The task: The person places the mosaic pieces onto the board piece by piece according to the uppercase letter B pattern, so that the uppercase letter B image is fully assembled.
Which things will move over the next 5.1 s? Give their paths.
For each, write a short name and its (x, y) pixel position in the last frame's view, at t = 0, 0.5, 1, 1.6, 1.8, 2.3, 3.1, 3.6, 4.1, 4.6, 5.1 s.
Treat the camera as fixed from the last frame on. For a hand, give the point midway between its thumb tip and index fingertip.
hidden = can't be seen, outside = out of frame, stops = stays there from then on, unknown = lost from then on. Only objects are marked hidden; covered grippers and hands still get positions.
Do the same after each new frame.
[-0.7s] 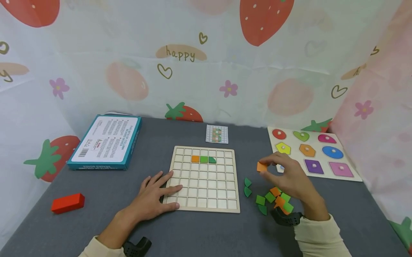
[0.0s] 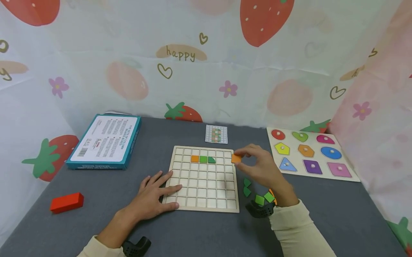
orange square tile: (236, 158) (222, 156) (216, 158) (214, 162) (212, 165) stops
right hand: (230, 158) (217, 155) (211, 157) (209, 161) (209, 162) (208, 163) (226, 158) (239, 161) (245, 168) (243, 174) (241, 177)

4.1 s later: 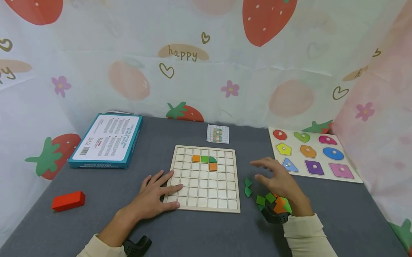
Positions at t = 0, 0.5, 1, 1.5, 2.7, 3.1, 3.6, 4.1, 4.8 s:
dark green quarter-circle tile: (248, 182) (248, 182) (247, 182) (250, 181) (249, 172) (241, 167) (227, 164) (219, 166) (213, 173)
right hand: (247, 168) (244, 174) (243, 177) (244, 176) (241, 170) (233, 165) (220, 162) (213, 163) (207, 170)

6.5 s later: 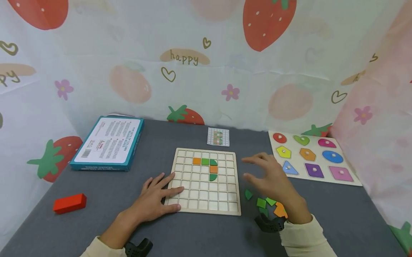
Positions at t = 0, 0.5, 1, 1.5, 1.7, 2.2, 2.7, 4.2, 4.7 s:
light green square tile: (261, 203) (261, 203) (261, 203) (261, 203) (262, 203) (261, 196) (265, 185) (235, 161) (221, 164)
right hand: (237, 166) (251, 175) (254, 189) (255, 196) (254, 196) (254, 192) (258, 181) (230, 160) (216, 162)

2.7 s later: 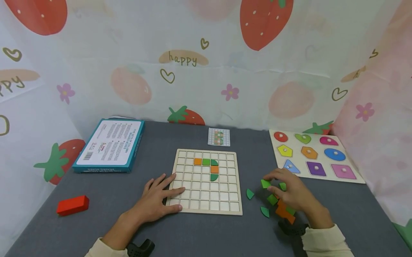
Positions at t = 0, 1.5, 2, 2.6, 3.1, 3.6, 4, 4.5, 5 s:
light green square tile: (266, 184) (235, 161) (221, 164) (209, 171) (207, 175) stops
right hand: (259, 181) (230, 160) (216, 162) (207, 168) (204, 172) (202, 173) (206, 168) (217, 162) (237, 164)

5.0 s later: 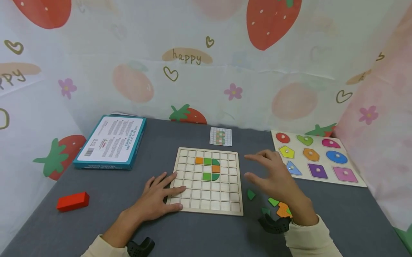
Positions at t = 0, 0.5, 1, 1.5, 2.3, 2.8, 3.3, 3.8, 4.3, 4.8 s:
light green square tile: (286, 188) (286, 188) (286, 188) (286, 188) (285, 187) (287, 184) (287, 175) (273, 167) (255, 160) (237, 157)
right hand: (239, 164) (258, 173) (272, 172) (277, 178) (275, 182) (277, 180) (277, 173) (264, 166) (248, 160) (231, 156)

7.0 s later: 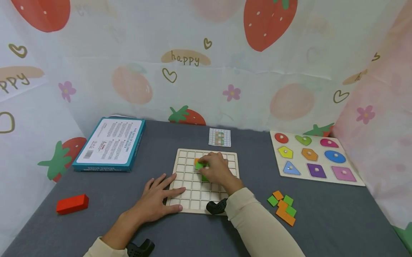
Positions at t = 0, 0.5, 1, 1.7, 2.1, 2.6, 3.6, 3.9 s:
right hand: (196, 163) (195, 165) (201, 160) (228, 159) (246, 163) (264, 173) (268, 183) (268, 182)

